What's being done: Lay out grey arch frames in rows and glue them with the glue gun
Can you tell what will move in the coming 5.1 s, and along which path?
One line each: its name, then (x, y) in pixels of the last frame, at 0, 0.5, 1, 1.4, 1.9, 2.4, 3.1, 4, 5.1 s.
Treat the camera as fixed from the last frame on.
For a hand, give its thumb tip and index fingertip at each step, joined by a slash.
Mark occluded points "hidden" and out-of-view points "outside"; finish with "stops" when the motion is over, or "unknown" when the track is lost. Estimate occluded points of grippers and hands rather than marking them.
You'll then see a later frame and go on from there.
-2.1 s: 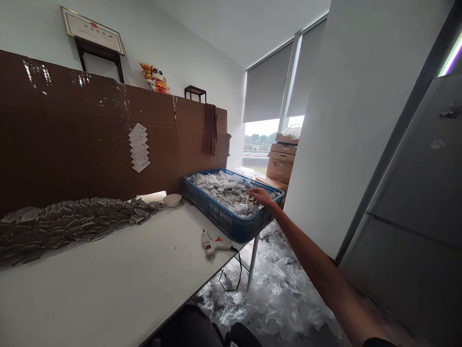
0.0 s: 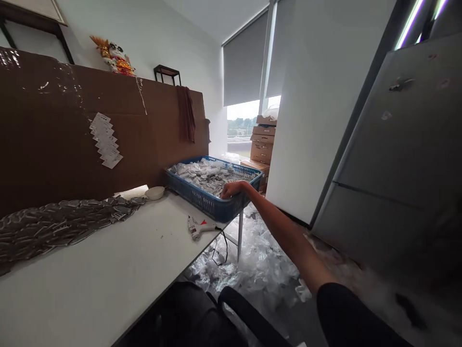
clear plastic bag: hidden hidden hidden hidden (217, 194) (215, 183) (213, 178) (221, 185) (216, 184)
right hand: (223, 201)/(224, 202) (219, 203)/(224, 204) (219, 194)/(220, 197) (218, 200)/(221, 203) (219, 197)/(219, 198) (220, 177)/(218, 181) unknown

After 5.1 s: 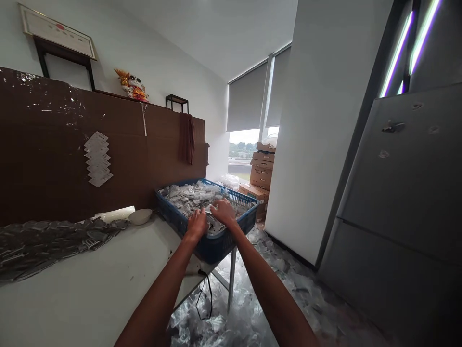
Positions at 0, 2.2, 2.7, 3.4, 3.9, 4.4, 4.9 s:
clear plastic bag: (208, 213) (227, 187) (266, 217) hidden hidden hidden hidden
clear plastic bag: hidden hidden hidden (201, 208) (206, 204) (274, 204) hidden
left hand: (211, 218)/(205, 212) (201, 223)/(200, 212) (202, 223)/(203, 214) (199, 219)/(199, 210) (199, 222)/(197, 209) (196, 219)/(194, 209) (196, 219)/(195, 210)
right hand: (212, 208)/(211, 208) (232, 192)/(232, 193) (218, 205)/(221, 207) (203, 210)/(201, 210) (215, 192)/(214, 195) (209, 225)/(208, 226) (210, 231)/(208, 229)

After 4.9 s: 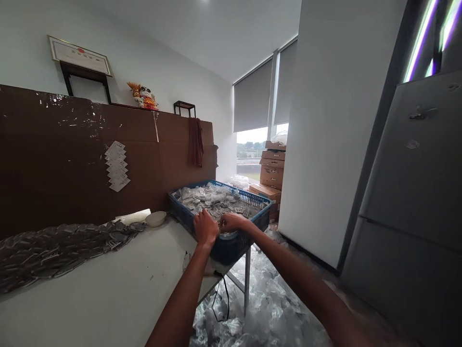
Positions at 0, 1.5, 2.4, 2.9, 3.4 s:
clear plastic bag: hidden (219, 212) (227, 212) (275, 194) hidden
left hand: (209, 220)/(207, 212) (215, 213)/(218, 215) (222, 223)/(213, 210) (220, 224)/(214, 214) (220, 222)/(217, 217)
right hand: (223, 232)/(221, 230) (225, 205)/(223, 207) (225, 198)/(227, 197) (259, 188)/(253, 182) (257, 205)/(250, 198)

